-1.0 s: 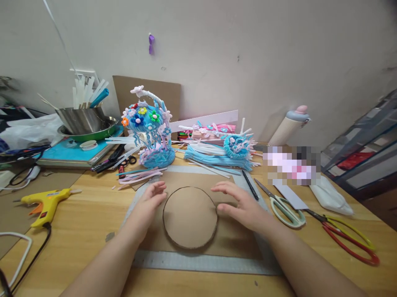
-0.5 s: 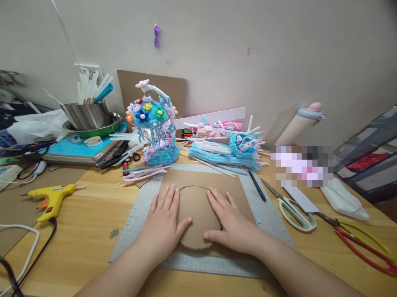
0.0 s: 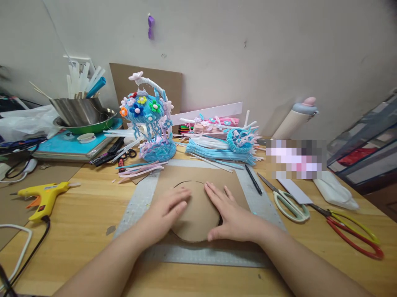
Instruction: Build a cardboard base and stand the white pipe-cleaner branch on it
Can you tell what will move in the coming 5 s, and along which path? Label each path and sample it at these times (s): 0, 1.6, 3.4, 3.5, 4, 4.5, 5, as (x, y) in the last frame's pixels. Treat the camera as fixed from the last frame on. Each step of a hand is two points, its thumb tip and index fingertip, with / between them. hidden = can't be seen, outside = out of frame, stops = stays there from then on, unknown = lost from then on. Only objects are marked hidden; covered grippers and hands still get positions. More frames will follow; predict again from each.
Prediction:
round cardboard disc: (195, 212) (201, 188) (193, 203) (194, 203) (194, 208) (192, 212) (187, 213)
white-handled scissors: (283, 199) (283, 199) (279, 199) (279, 199) (299, 188) (244, 215) (236, 208)
left hand: (187, 203)/(192, 192) (173, 182)/(180, 181) (182, 195)/(180, 181) (182, 196)/(180, 182) (182, 198)/(180, 181) (178, 194)/(179, 183) (178, 195)/(173, 181)
right hand: (207, 241)/(205, 185) (219, 196)/(213, 178) unknown

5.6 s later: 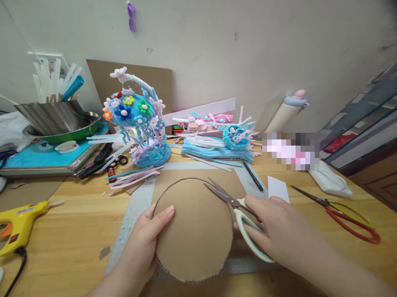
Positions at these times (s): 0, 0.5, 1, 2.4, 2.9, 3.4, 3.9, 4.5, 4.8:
round cardboard disc: (194, 229) (193, 233) (196, 238) (198, 244) (200, 202) (201, 209) (204, 223) (193, 223) (192, 224)
white-handled scissors: (242, 212) (245, 215) (255, 218) (261, 207) (245, 188) (255, 198) (245, 194) (243, 211) (244, 207)
left hand: (178, 208)/(175, 193) (177, 207)/(179, 197) (182, 210)/(185, 201) (182, 214)/(186, 206) (183, 213)/(181, 194) (177, 204)/(181, 188) (185, 209)/(177, 183) (181, 207)/(166, 182) (180, 207)/(166, 182)
right hand: (241, 221)/(254, 223) (248, 223)/(258, 225) (249, 227)/(264, 225) (254, 215)/(271, 220) (229, 198)/(233, 191) (235, 205)/(238, 194) (231, 202)/(232, 198) (239, 223)/(251, 222) (245, 217)/(253, 213)

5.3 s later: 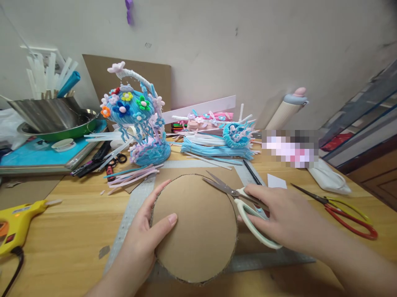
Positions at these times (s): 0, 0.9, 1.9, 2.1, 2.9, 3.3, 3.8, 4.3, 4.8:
round cardboard disc: (194, 228) (195, 235) (196, 240) (196, 240) (203, 248) (204, 248) (203, 250) (202, 248) (200, 205)
white-handled scissors: (244, 203) (248, 204) (253, 208) (253, 209) (250, 213) (251, 213) (251, 215) (259, 189) (241, 191)
left hand: (179, 206)/(168, 182) (177, 211)/(172, 183) (177, 213)/(174, 183) (178, 214)/(175, 183) (186, 224)/(186, 192) (184, 224)/(184, 191) (183, 226)/(185, 191) (182, 224)/(184, 191) (157, 189)/(169, 178)
right hand: (243, 212)/(254, 210) (252, 212)/(260, 209) (258, 214)/(267, 216) (257, 215)/(268, 217) (253, 222)/(259, 217) (253, 220)/(262, 218) (256, 222)/(265, 222) (251, 196)/(263, 201) (228, 197)/(231, 198)

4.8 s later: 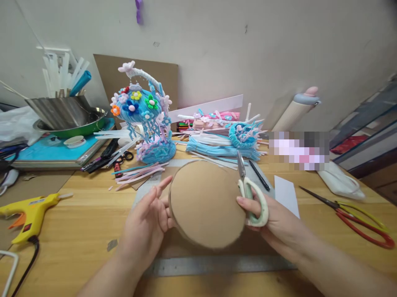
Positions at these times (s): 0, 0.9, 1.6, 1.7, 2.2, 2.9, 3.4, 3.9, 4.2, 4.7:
round cardboard disc: (207, 204) (204, 222) (219, 258) (223, 258) (204, 221) (213, 246) stops
white-handled scissors: (249, 191) (256, 206) (269, 226) (269, 225) (253, 206) (260, 213) (259, 213) (259, 211) (257, 213) (260, 216)
left hand: (165, 187)/(176, 176) (183, 197)/(175, 183) (204, 230)/(208, 206) (207, 241)/(211, 207) (190, 206)/(173, 178) (191, 225)/(187, 190) (191, 225)/(187, 190) (193, 225)/(190, 192) (192, 226)/(189, 191) (188, 227)/(191, 192)
right hand: (236, 197)/(238, 198) (250, 219)/(260, 215) (257, 233)/(258, 236) (261, 245)/(250, 236) (239, 217)/(245, 214) (266, 222)/(272, 222) (261, 220)/(269, 220) (263, 216)/(270, 216) (263, 220)/(271, 221) (265, 223)/(277, 228)

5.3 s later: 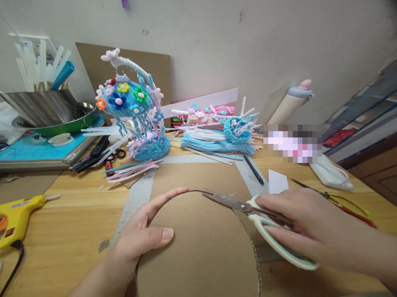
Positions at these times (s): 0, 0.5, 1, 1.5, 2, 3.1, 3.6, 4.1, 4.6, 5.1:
round cardboard disc: (198, 247) (198, 250) (190, 222) (196, 235) (194, 236) (191, 222) (193, 237) (191, 238) (192, 239) (192, 234)
white-handled scissors: (258, 215) (261, 219) (253, 209) (253, 209) (253, 210) (256, 196) (249, 208) (251, 212) (253, 214) (250, 207)
left hand: (176, 229)/(184, 192) (178, 230)/(188, 194) (178, 198)/(164, 174) (183, 206)/(172, 180) (180, 208)/(172, 180) (176, 198)/(165, 176) (178, 204)/(171, 180) (179, 206)/(173, 181) (175, 205)/(173, 182) (177, 199)/(175, 184)
right hand: (261, 225)/(275, 229) (266, 227)/(279, 231) (257, 216)/(260, 215) (256, 217)/(270, 220) (255, 219)/(272, 224) (256, 206)/(265, 206) (253, 217)/(264, 219) (256, 220)/(267, 224) (257, 223)/(268, 229) (252, 215)/(258, 214)

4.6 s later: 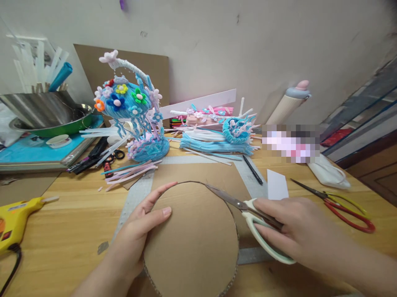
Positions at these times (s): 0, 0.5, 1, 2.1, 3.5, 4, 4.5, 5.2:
round cardboard disc: (191, 240) (192, 235) (192, 241) (190, 241) (205, 186) (200, 189) (205, 243) (201, 247)
white-handled scissors: (252, 214) (249, 207) (242, 210) (245, 212) (245, 190) (242, 198) (245, 203) (250, 209)
left hand: (174, 207)/(172, 183) (176, 200)/(174, 185) (179, 203)/(175, 185) (175, 203)/(173, 184) (162, 187)/(161, 183) (178, 195)/(161, 172) (184, 213)/(180, 191) (182, 212)/(185, 194)
right hand: (255, 223)/(267, 229) (251, 215)/(257, 214) (247, 217)/(251, 216) (251, 223)/(261, 225) (231, 193)/(234, 192) (226, 201)/(225, 198) unknown

